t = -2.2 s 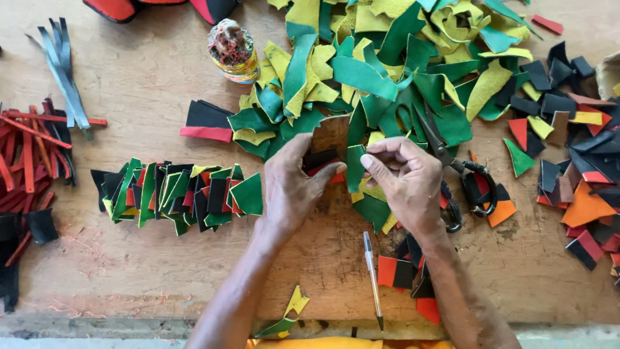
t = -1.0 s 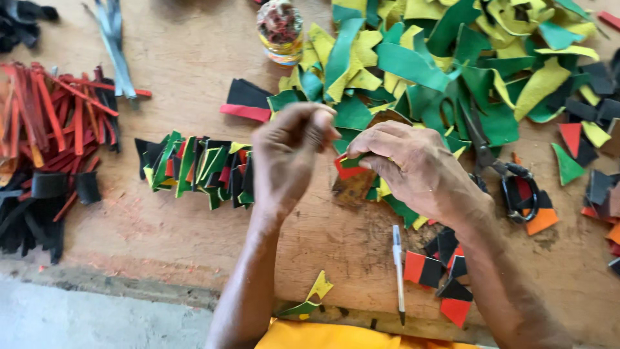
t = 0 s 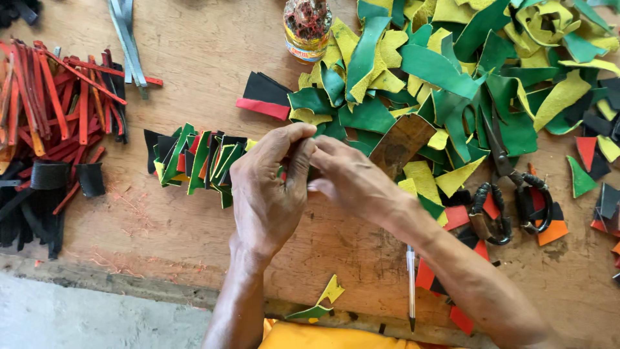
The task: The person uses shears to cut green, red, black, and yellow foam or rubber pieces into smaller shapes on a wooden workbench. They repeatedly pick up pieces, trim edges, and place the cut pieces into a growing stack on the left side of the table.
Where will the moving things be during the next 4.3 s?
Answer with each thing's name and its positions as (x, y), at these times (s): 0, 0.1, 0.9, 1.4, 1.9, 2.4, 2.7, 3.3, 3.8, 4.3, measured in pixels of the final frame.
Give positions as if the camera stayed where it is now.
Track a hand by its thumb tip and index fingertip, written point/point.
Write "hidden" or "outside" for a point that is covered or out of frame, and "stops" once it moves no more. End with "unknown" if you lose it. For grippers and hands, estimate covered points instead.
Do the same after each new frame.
black-handled metal shears: (506, 171) (506, 171) (506, 171) (509, 177) (514, 134) stops
brown rectangular template strip: (399, 147) (399, 147) (399, 147) (406, 141) (429, 128) (429, 128) (411, 135) (411, 138) (419, 168) (429, 171)
diagonally split red and black piece: (489, 206) (489, 206) (489, 206) (489, 206) (489, 206) (490, 216) (469, 188) (453, 147) (426, 154) (432, 166)
left hand: (310, 141)/(308, 127) (316, 141)/(314, 125) (408, 174)/(413, 154) (413, 213)/(433, 182) (413, 192)/(432, 168) (430, 176)/(443, 146) (390, 157)/(375, 103) (386, 141)/(373, 122) (405, 151)/(402, 153) (408, 165)/(406, 166)
right hand: (311, 189)/(294, 157) (302, 181)/(288, 160) (406, 181)/(403, 157) (494, 217)/(517, 192) (487, 218)/(503, 200) (497, 220)/(498, 209) (489, 181)/(481, 172) (470, 162)/(478, 132) (444, 169)/(448, 146) (452, 163)/(450, 146)

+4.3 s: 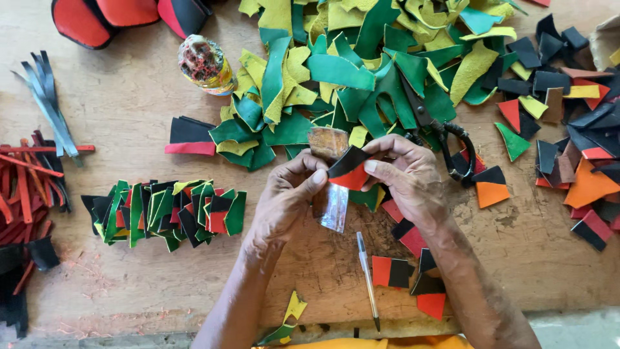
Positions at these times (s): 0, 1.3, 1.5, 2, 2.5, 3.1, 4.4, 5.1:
brown rectangular template strip: (330, 178) (342, 150) (341, 152) (333, 166) (316, 169) (332, 169) (338, 162) (335, 157)
diagonally split red and black piece: (350, 169) (338, 156) (338, 157) (330, 160) (314, 162) (324, 166) (332, 162) (327, 162)
left hand: (324, 174)/(327, 174) (328, 176)/(313, 104) (327, 182)/(314, 112) (320, 184)/(312, 112) (314, 183)/(300, 111) (330, 170)/(326, 119) (332, 175)/(328, 134) (324, 163)/(321, 133)
right hand: (367, 161)/(362, 147) (362, 151)/(366, 148) (363, 150)/(366, 143) (361, 156)/(364, 150) (353, 162)/(358, 155) (357, 158)/(357, 146) (354, 163)/(365, 166) (348, 167)/(358, 175)

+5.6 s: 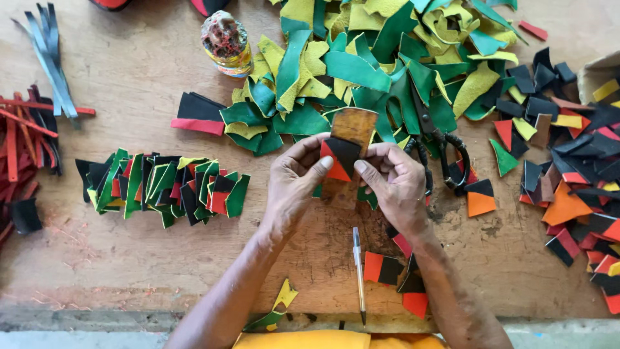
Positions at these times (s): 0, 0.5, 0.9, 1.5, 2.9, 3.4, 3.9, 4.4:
diagonally split red and black piece: (339, 159) (343, 159) (343, 160) (337, 166) (343, 165) (358, 179) (347, 172) (345, 172)
left hand: (330, 159)/(329, 136) (325, 154)/(333, 140) (330, 159)/(331, 142) (335, 169)/(329, 143) (333, 162)/(336, 148) (348, 178)/(353, 152) (339, 169)/(342, 148) (336, 176)/(338, 147)
right hand: (358, 165)/(361, 155) (364, 164)/(366, 155) (365, 164)/(367, 159) (357, 167)/(373, 138) (360, 173)/(362, 159) (365, 165)/(372, 147) (368, 167)/(373, 143) (361, 172)/(367, 154)

